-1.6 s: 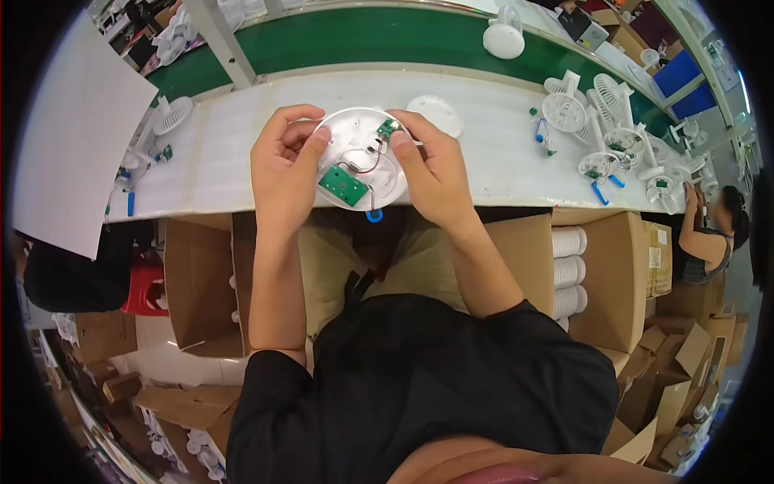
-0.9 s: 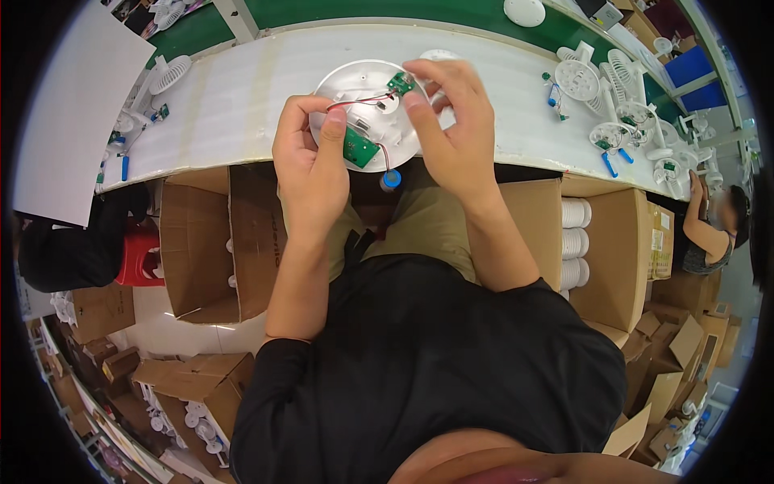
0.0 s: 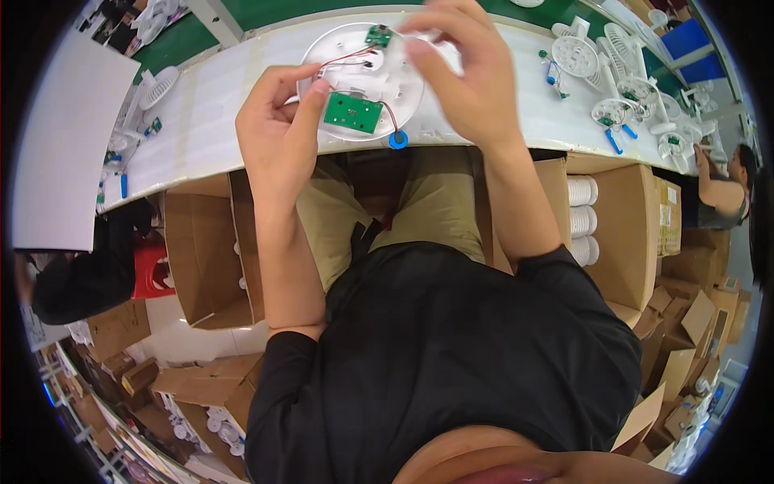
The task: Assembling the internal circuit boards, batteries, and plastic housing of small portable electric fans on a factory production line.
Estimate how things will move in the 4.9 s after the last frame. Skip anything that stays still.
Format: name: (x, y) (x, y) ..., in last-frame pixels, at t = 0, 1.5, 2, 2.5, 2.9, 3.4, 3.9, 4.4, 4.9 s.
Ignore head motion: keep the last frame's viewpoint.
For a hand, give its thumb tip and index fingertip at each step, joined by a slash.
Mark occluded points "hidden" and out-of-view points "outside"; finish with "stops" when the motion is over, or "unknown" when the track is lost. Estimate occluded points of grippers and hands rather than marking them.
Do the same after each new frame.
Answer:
white portable fan (first): (360, 82) (307, 73) (307, 94) (280, 109) (307, 108) (323, 107) (327, 134) (357, 179) (375, 153)
blue cylindrical battery (first): (398, 139) (308, 74) (305, 97) (276, 114) (306, 113) hidden hidden hidden hidden
round white base cover (first): (437, 59) (437, 59) (392, 51) (464, 84) (462, 78) (354, 117) (342, 167) (377, 244) (314, 204)
left hand: (328, 90)/(324, 73) (278, 90)/(268, 84) (265, 114)/(242, 86) (234, 132)/(212, 104) (254, 133)/(228, 102) (292, 146)/(260, 113) (292, 210)/(250, 157) (340, 264)/(315, 199) (183, 142)/(254, 127)
right hand: (408, 55)/(394, 41) (358, 54)/(354, 37) (430, 45)/(428, 38) (499, 103)/(502, 92) (476, 80)/(492, 58) (389, 106)/(389, 55) (381, 162)/(392, 83) (384, 257)/(368, 187) (367, 240)/(342, 175)

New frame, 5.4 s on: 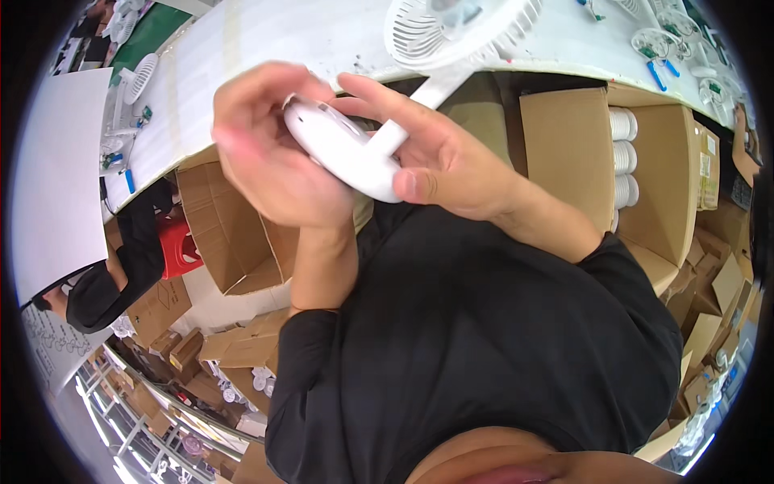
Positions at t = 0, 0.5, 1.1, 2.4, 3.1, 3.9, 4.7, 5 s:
white portable fan (first): (405, 121) (431, 100) (445, 99) (394, 126) (417, 139) (423, 133) outside outside
round white base cover (first): (333, 155) (349, 181) (344, 186) (340, 198) (349, 218) (349, 207) outside outside
left hand: (215, 160)/(309, 95) (241, 193)/(351, 156) (219, 146)/(332, 144) (240, 191)/(334, 141) (224, 270)/(348, 157) (225, 265)/(326, 145) (338, 211)/(346, 202) (291, 190)/(297, 189)
right hand: (388, 190)/(335, 96) (370, 227)/(325, 113) (382, 251)/(332, 100) (376, 212)/(326, 101) (396, 242)/(348, 99) (413, 230)/(335, 133) outside outside

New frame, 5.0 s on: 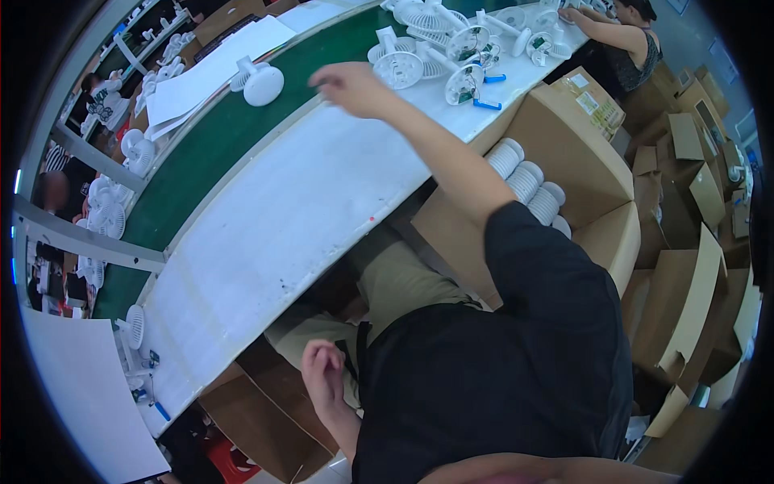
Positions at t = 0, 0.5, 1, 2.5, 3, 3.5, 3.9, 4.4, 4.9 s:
white fan with dangling circuit boards: (397, 67) (391, 67) (334, 77) hidden hidden hidden hidden hidden hidden
white portable fan (second): (453, 34) (453, 34) (453, 34) (453, 34) (471, 24) (411, 15) (365, 10) (329, 161) (339, 165)
blue cylindrical battery (second): (493, 79) (493, 79) (493, 79) (493, 79) (493, 79) (452, 35) (411, 20) (376, 213) (386, 225)
left hand: (321, 366)/(326, 363) (358, 333)/(363, 327) (344, 331)/(347, 325) (263, 304)/(260, 301) (235, 301)/(233, 299) (264, 272)/(264, 268) (329, 233)/(330, 228) (349, 172)/(312, 160) (309, 176)/(297, 176)
right hand: (329, 91)/(315, 82) (402, 66)/(404, 57) (352, 61)/(357, 63) (241, 97)/(237, 103) (497, 29)/(489, 22) outside outside (346, 124)/(340, 120) (355, 123)/(332, 107)

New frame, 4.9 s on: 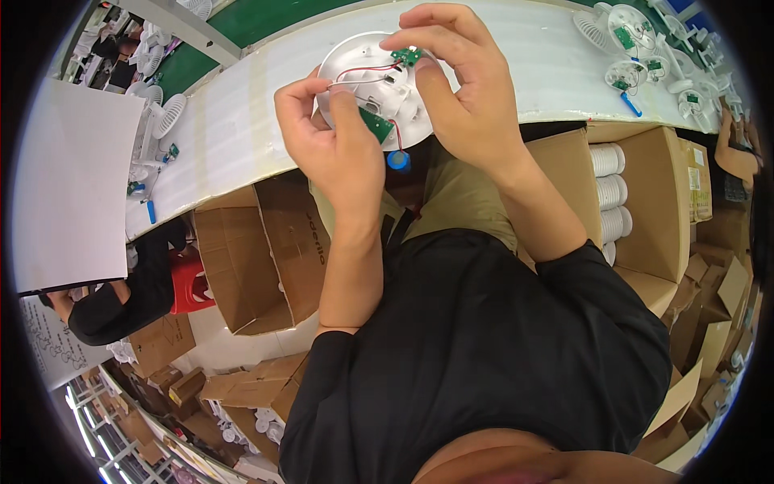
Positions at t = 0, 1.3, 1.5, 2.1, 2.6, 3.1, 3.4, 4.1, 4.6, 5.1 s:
white portable fan (second): (377, 92) (396, 81) (407, 81) (391, 76) (371, 77) (359, 68) (297, 74) (228, 75) (190, 90) (263, 106)
blue cylindrical battery (second): (398, 160) (465, 82) (468, 56) (385, 76) (370, 77) (357, 69) (264, 81) (165, 102) (145, 114) (235, 130)
stack of round white covers: hidden hidden hidden hidden hidden hidden hidden (576, 246) (575, 242) (611, 238)
left hand: (345, 86)/(333, 80) (369, 102)/(365, 87) (377, 103)/(374, 84) (367, 93)/(362, 74) (346, 90)/(337, 77) (337, 95)/(322, 71) (256, 103)/(248, 82) (201, 95)/(198, 79) (162, 110)/(163, 95) (220, 125)/(214, 103)
right hand: (415, 62)/(400, 35) (467, 99)/(461, 94) (475, 86)/(476, 65) (424, 81)/(410, 61) (410, 77)/(400, 59) (398, 78)/(382, 62) (350, 85)/(325, 61) (564, 252)/(572, 247) (563, 256)/(582, 234) (608, 251)/(628, 228)

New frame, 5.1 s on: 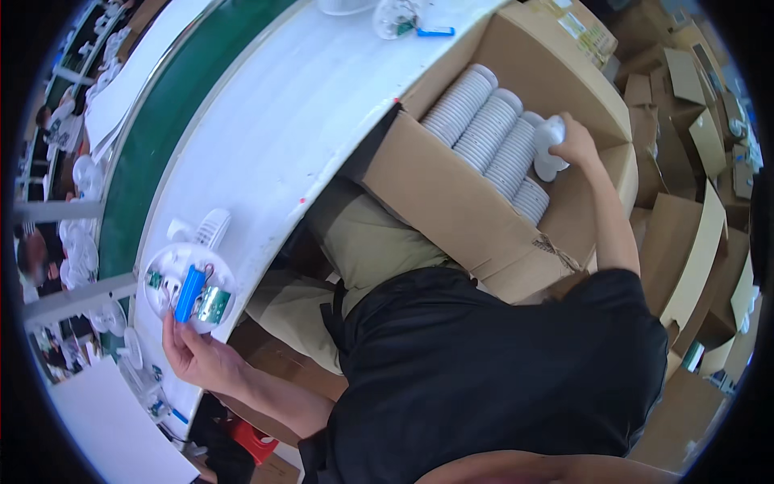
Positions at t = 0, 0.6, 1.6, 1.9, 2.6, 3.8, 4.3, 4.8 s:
white portable fan (second): (190, 281) (246, 266) (255, 256) (252, 246) (260, 236) (263, 274) (292, 300) (299, 316)
blue cylindrical battery (second): (190, 294) (251, 276) (260, 263) (255, 252) (271, 254) hidden hidden hidden
stack of round white covers: (549, 143) (352, 85) (335, 93) stops
round white base cover (second): hidden (347, 70) (333, 121) (334, 122) (314, 242) (307, 280) (338, 319) (299, 345)
left hand: (175, 325)/(158, 313) (238, 309)/(202, 301) (241, 305)/(204, 299) (241, 294)/(205, 286) (264, 284)/(222, 273) (295, 322)/(243, 298) (314, 357)/(275, 313) (208, 378)/(233, 345)
right hand: (555, 152)/(560, 118) (359, 78)/(362, 44) (374, 148)/(375, 135) (320, 110)/(291, 92) (337, 254)/(291, 197) (319, 298)/(256, 237) (337, 332)/(296, 318) (334, 335)/(271, 298)

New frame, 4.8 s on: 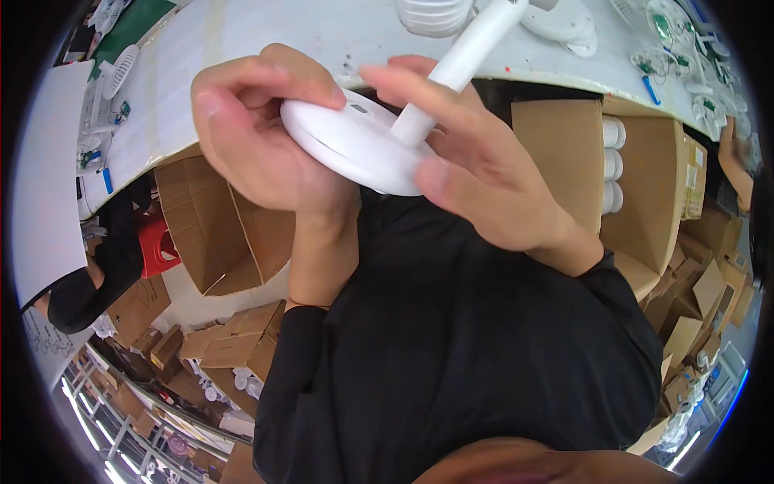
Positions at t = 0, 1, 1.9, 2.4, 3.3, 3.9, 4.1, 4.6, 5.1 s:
white portable fan (second): (411, 121) (408, 125) (390, 118) (397, 109) (419, 167) (408, 135) (366, 80) outside outside
round white base cover (second): (347, 157) (329, 196) (329, 204) (323, 218) (339, 237) (327, 209) (330, 157) outside outside
left hand: (204, 106)/(291, 86) (233, 230)/(331, 172) (216, 209)/(323, 192) (201, 220)/(330, 186) (190, 226)/(320, 197) (172, 192)/(269, 137) (197, 145)/(263, 113) (283, 52)/(284, 51) (290, 57)/(287, 59)
right hand: (406, 176)/(376, 83) (353, 221)/(312, 122) (333, 240)/(296, 123) (349, 263)/(303, 107) (374, 259)/(337, 129) (364, 235)/(305, 104) (363, 197)/(305, 137) outside outside

